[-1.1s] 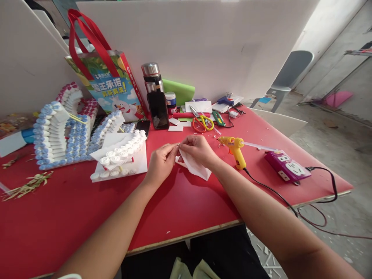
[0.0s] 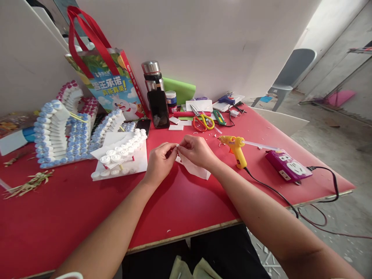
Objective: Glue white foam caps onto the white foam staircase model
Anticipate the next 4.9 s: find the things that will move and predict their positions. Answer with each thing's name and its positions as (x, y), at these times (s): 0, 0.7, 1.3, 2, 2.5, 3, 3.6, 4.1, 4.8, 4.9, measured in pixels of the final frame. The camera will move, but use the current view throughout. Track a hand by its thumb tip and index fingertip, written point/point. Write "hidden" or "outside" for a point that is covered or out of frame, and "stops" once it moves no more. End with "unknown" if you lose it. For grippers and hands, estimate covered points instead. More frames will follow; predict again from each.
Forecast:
right hand: (180, 148)/(183, 151) (179, 143)/(179, 146) (178, 146)/(182, 148) (179, 146)/(181, 149) (178, 148)/(181, 150) (181, 135)/(182, 144) (176, 146)/(181, 148) (177, 145)/(182, 146) (176, 149)/(183, 150) (177, 148)/(184, 150)

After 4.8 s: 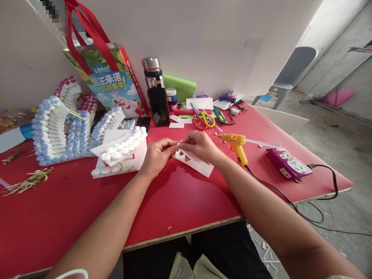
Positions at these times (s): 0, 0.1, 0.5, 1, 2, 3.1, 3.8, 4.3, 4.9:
right hand: (177, 146)/(184, 148) (178, 146)/(185, 147) (181, 149)/(184, 149) (182, 131)/(175, 147) (180, 144)/(183, 148) (181, 146)/(183, 147) (179, 141)/(179, 147) (178, 144)/(183, 151) (179, 147)/(180, 151)

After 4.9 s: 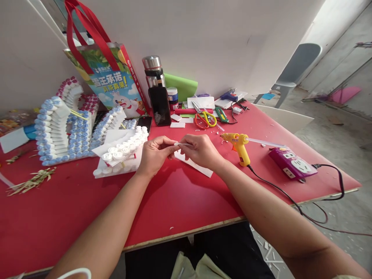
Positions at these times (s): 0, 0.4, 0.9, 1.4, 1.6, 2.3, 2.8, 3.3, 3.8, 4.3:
white paper strip for a rolled flower: (180, 145) (180, 145) (188, 149) (180, 143) (178, 142) (178, 145) (179, 144) (178, 146) (179, 142) (178, 141)
left hand: (181, 147)/(177, 145) (182, 146)/(181, 143) (180, 146)/(180, 142) (179, 143)/(178, 140) (178, 143)/(176, 140) (183, 148)/(177, 144) (182, 146)/(182, 146) (183, 149)/(180, 150) (180, 141)/(181, 139) (179, 143)/(181, 139)
right hand: (181, 147)/(181, 151) (180, 146)/(181, 151) (184, 137)/(179, 145) (177, 144)/(177, 148) (179, 143)/(182, 149) (182, 146)/(180, 151) (181, 146)/(184, 153) (183, 148)/(182, 155) (181, 142)/(184, 148) (181, 143)/(183, 150)

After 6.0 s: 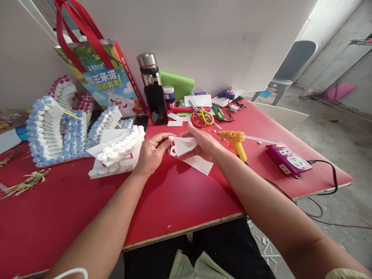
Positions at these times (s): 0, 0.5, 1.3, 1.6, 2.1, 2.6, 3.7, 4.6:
white paper strip for a rolled flower: (183, 145) (182, 143) (178, 141) (176, 143) (175, 146) (176, 143) (178, 144) (174, 145)
left hand: (174, 140)/(177, 137) (174, 141)/(176, 137) (177, 142)/(176, 139) (178, 145)/(175, 143) (179, 150)/(174, 147) (177, 144)/(178, 142) (176, 142)/(177, 141) (178, 147)/(172, 145)
right hand: (184, 123)/(180, 140) (179, 134)/(176, 142) (178, 143)/(182, 147) (178, 144)/(180, 149) (177, 148)/(178, 152) (180, 143)/(179, 148) (176, 139)/(176, 143) (177, 146)/(179, 149)

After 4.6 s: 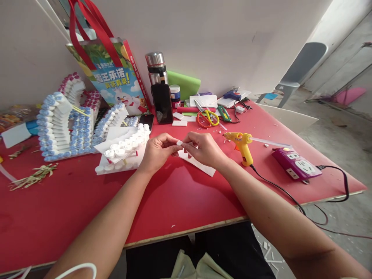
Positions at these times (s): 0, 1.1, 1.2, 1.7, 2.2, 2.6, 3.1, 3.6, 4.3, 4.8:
right hand: (183, 145)/(184, 148) (186, 130)/(186, 142) (190, 126)/(184, 140) (180, 143)/(180, 145) (184, 143)/(184, 146) (184, 132)/(180, 141) (179, 141)/(184, 146) (182, 144)/(182, 148) (185, 131)/(177, 143) (180, 141)/(175, 145)

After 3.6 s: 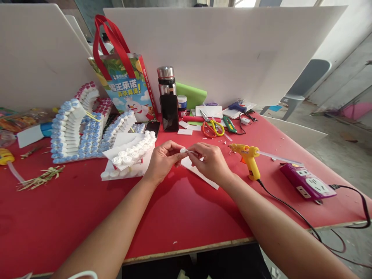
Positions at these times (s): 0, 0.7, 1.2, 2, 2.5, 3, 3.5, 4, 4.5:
right hand: (189, 153)/(188, 157) (192, 141)/(183, 152) (187, 151)/(182, 154) (188, 155)/(188, 161) (189, 153)/(190, 161) (189, 146)/(188, 156) (192, 150)/(188, 155) (191, 153)/(192, 157) (191, 155)/(190, 157)

